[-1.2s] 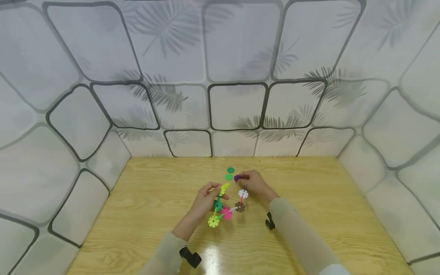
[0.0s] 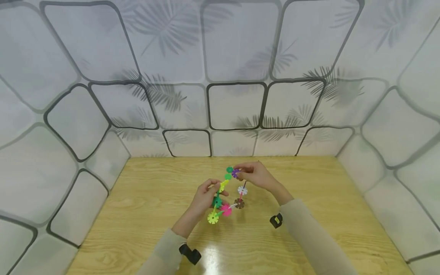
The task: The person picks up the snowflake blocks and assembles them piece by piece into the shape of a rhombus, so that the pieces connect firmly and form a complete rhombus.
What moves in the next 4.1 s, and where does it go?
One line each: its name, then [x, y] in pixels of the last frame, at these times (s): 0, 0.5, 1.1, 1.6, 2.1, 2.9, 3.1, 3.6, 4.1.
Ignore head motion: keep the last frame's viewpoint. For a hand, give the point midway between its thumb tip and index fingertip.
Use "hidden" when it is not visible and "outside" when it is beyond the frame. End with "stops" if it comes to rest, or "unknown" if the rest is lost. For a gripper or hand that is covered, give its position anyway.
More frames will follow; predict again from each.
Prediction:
purple snowflake block: [236, 173] [233, 176] [233, 177] [233, 176] [233, 177] [229, 181] [229, 182] [229, 187] [227, 185]
right hand: [235, 171] [233, 173] [232, 173] [232, 173] [231, 174] [229, 177] [228, 179] [227, 182] [233, 175]

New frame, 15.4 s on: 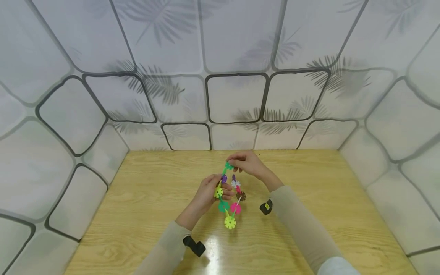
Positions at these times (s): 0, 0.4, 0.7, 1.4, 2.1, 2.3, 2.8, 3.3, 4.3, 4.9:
right hand: [228, 161] [228, 161] [227, 162] [228, 162] [228, 161] [228, 163] [238, 167] [232, 173] [232, 168] [232, 167]

